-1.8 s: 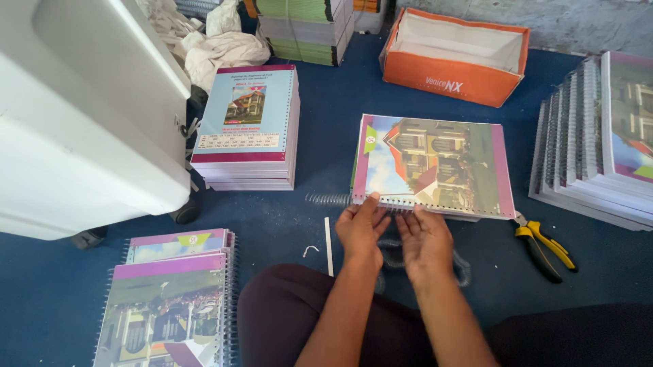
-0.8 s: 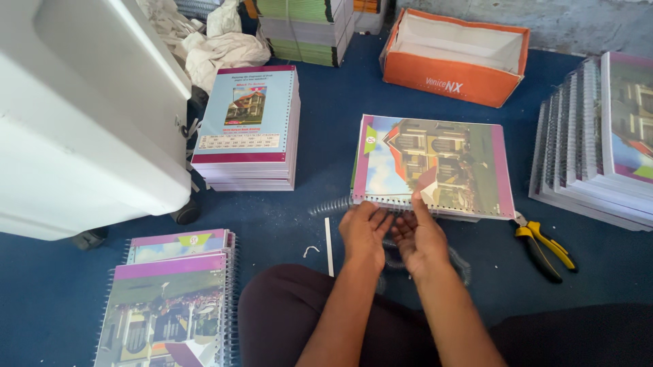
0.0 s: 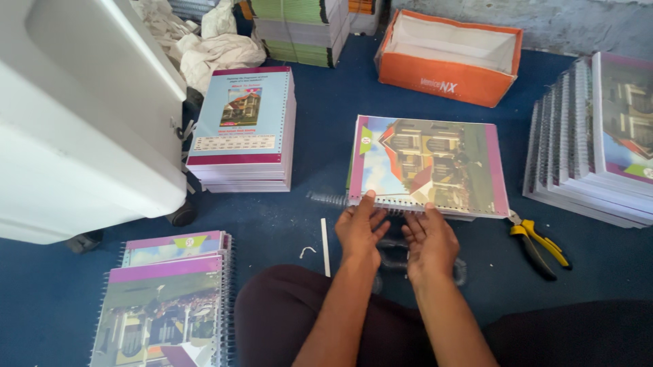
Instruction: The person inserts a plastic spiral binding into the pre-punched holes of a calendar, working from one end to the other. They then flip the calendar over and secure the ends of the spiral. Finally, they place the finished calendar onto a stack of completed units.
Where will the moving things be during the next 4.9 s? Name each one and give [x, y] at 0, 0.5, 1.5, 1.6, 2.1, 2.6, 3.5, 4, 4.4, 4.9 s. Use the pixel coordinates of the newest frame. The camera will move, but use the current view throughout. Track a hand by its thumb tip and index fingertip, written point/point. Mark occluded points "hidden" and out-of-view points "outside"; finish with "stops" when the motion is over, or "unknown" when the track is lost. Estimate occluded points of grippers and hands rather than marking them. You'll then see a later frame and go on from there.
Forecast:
right hand: [430, 206]/[426, 207] [430, 198]/[416, 211] [437, 198]/[416, 205] [431, 198]/[418, 200] [421, 198]/[411, 209] [415, 206]/[415, 204] [413, 204]/[408, 204] [433, 205]/[420, 208] [438, 201]/[420, 215] [442, 202]/[425, 209]

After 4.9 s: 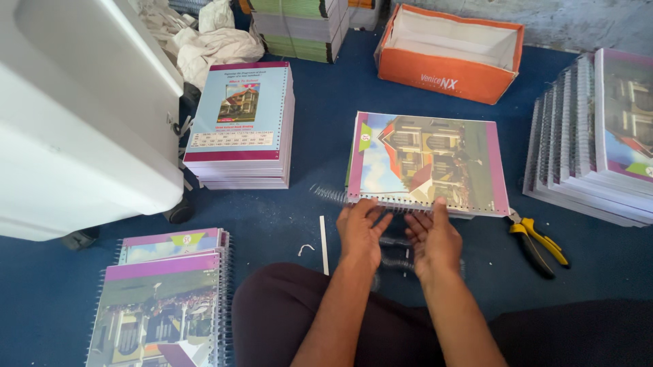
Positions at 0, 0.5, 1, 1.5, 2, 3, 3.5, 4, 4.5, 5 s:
right hand: [442, 200]/[424, 206] [421, 203]/[422, 203] [409, 206]/[414, 200] [403, 209]/[407, 197] [408, 202]/[403, 200] [446, 195]/[425, 203] [446, 199]/[432, 202] [417, 206]/[419, 202] [409, 206]/[415, 197] [418, 199]/[413, 198]

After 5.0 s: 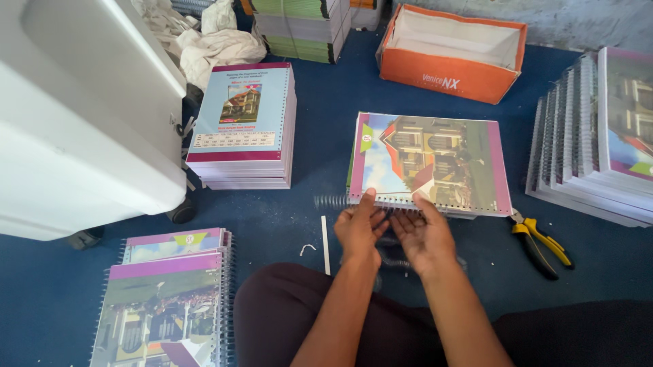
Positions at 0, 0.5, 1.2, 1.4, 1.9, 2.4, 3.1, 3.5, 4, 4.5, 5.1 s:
left hand: [369, 192]/[366, 205] [368, 195]/[369, 202] [367, 193]/[371, 196] [375, 202]/[372, 194] [376, 191]/[374, 199] [376, 195]/[372, 195] [374, 198]/[371, 198] [391, 204]/[378, 196] [367, 194]/[373, 195] [367, 190]/[374, 201] [361, 192]/[368, 200]
right hand: [419, 199]/[414, 197] [416, 195]/[412, 205] [457, 204]/[437, 205] [443, 210]/[432, 205] [435, 209]/[435, 206] [450, 208]/[446, 206] [448, 200]/[429, 201] [433, 196]/[423, 206] [418, 201]/[418, 202] [420, 206]/[422, 201] [425, 203]/[422, 203]

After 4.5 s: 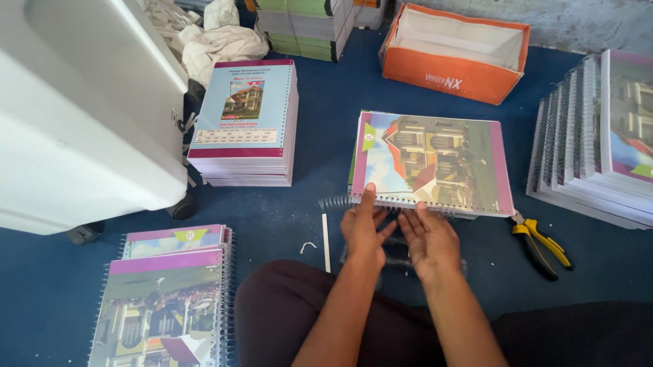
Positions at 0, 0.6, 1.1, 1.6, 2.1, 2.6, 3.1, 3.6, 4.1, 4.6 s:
left hand: [370, 189]/[376, 201] [364, 190]/[370, 199] [390, 193]/[385, 205] [390, 193]/[383, 204] [379, 192]/[374, 192] [375, 198]/[367, 197] [396, 203]/[391, 196] [375, 194]/[377, 195] [369, 192]/[370, 195] [376, 186]/[372, 204]
right hand: [422, 206]/[425, 202] [427, 204]/[425, 203] [453, 209]/[445, 209] [459, 215]/[458, 217] [460, 205]/[448, 207] [465, 201]/[441, 212] [439, 195]/[431, 202] [434, 197]/[429, 205] [426, 206]/[430, 201] [418, 205]/[422, 199]

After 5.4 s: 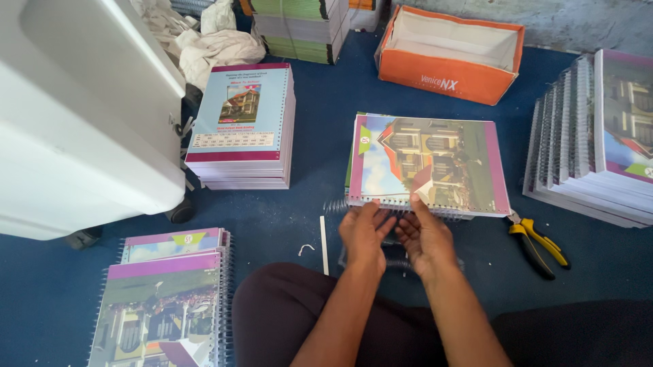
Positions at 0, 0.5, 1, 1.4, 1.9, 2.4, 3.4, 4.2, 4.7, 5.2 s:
left hand: [375, 197]/[374, 199] [374, 192]/[373, 204] [373, 193]/[372, 196] [372, 196]/[371, 193] [378, 193]/[374, 199] [391, 196]/[388, 203] [365, 191]/[366, 206] [370, 193]/[370, 200] [391, 197]/[387, 204] [388, 196]/[387, 197]
right hand: [415, 198]/[412, 207] [468, 210]/[448, 207] [465, 199]/[444, 203] [461, 200]/[443, 206] [446, 204]/[439, 205] [425, 209]/[431, 198] [430, 199]/[421, 203] [427, 200]/[421, 205] [468, 207]/[446, 205] [468, 199]/[451, 202]

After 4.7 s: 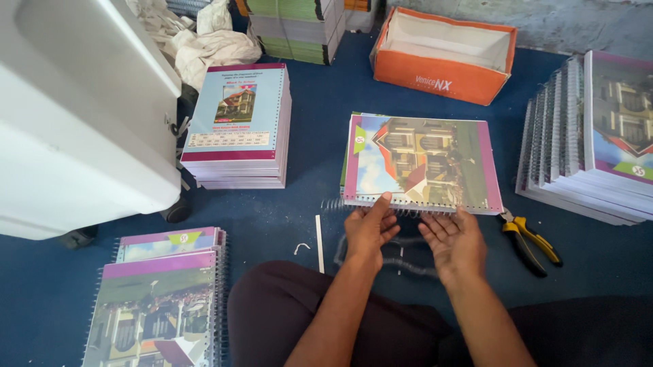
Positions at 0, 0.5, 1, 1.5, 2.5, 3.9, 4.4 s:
left hand: [387, 196]/[383, 204] [384, 195]/[383, 197] [385, 196]/[381, 203] [387, 201]/[382, 202] [365, 196]/[364, 197] [367, 192]/[362, 208] [365, 192]/[364, 208]
right hand: [462, 206]/[442, 204] [463, 199]/[446, 201] [448, 204]/[443, 200] [447, 202]/[435, 205] [431, 202]/[427, 207] [447, 204]/[438, 206] [468, 205]/[450, 207]

